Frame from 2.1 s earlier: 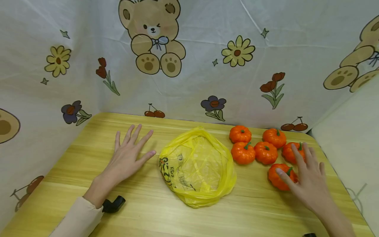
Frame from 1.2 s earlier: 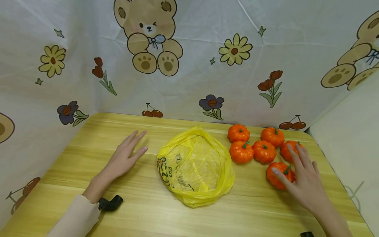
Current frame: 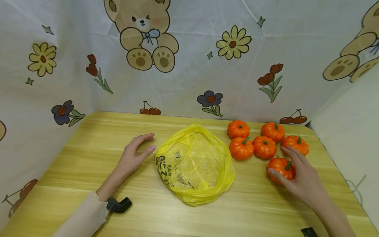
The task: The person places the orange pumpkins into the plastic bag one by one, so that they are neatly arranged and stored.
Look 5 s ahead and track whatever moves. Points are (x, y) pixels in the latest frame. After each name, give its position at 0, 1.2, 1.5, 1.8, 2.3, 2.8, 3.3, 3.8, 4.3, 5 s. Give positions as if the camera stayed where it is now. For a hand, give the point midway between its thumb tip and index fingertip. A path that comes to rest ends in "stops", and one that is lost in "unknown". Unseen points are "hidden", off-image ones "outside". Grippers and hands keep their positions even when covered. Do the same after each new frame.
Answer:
small orange pumpkin: (281, 170) (280, 170) (280, 171) (280, 170) (289, 158) (284, 145) (274, 137) (259, 133) (242, 129) (215, 134)
left hand: (156, 142) (168, 151) (169, 151) unknown
right hand: (279, 159) (278, 165) (278, 169) (279, 168) (288, 156) (284, 142) (275, 137) (259, 132) (243, 128) (215, 131)

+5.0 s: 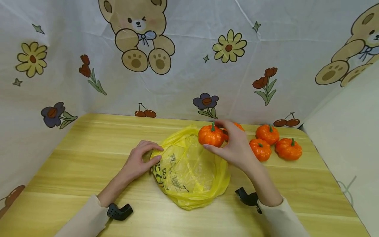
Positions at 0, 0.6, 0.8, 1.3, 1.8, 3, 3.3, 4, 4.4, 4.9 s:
small orange pumpkin: (211, 136) (191, 138) (184, 144) (177, 156) (176, 158) (172, 155) stops
right hand: (212, 134) (190, 139) (183, 145) (175, 156) (178, 155) (182, 153) (188, 148) (236, 136) (262, 139) (290, 139)

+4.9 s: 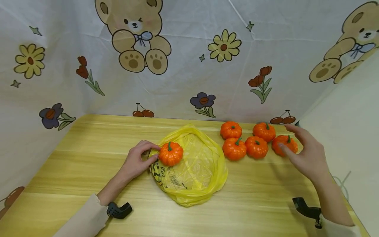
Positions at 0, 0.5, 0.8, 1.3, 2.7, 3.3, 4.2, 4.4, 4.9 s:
small orange pumpkin: (285, 145) (285, 145) (285, 145) (283, 147) (287, 140) (279, 136) (257, 137) (254, 137) (227, 142)
right hand: (286, 135) (296, 135) (292, 138) (287, 145) (290, 138) (284, 134) (261, 135) (256, 135) (230, 141)

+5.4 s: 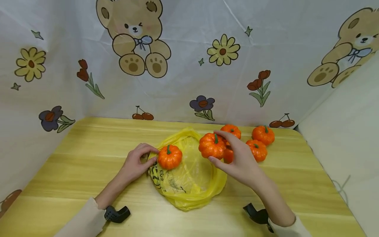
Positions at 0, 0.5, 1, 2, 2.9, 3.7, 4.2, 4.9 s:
small orange pumpkin: (213, 146) (203, 145) (195, 152) (180, 174) (177, 181) (174, 180) stops
right hand: (215, 146) (205, 143) (196, 151) (181, 174) (180, 177) (188, 171) (199, 156) (240, 130)

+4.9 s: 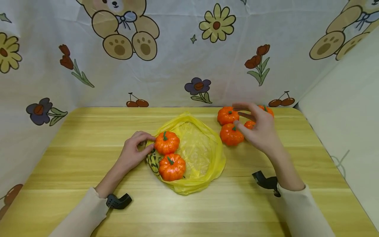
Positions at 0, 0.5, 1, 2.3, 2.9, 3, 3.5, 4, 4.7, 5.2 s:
small orange pumpkin: (251, 128) (251, 128) (251, 128) (251, 128) (255, 132) (254, 132) (255, 131) (257, 124) (249, 113) (227, 113)
right hand: (238, 114) (254, 110) (257, 115) (258, 127) (255, 131) (255, 131) (255, 129) (259, 123) (251, 112) (229, 111)

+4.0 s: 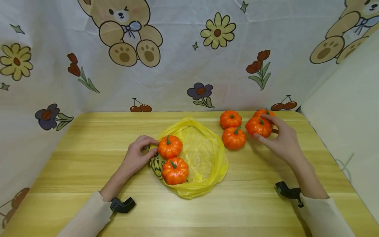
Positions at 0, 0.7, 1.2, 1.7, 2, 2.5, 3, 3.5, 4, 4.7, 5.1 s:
small orange pumpkin: (259, 127) (251, 117) (228, 116) (210, 120) (199, 121) (192, 127) (190, 132) (190, 137) (186, 132) stops
right hand: (260, 126) (252, 115) (230, 115) (211, 118) (199, 120) (192, 126) (189, 131) (192, 132) (193, 131) (196, 128) (215, 123)

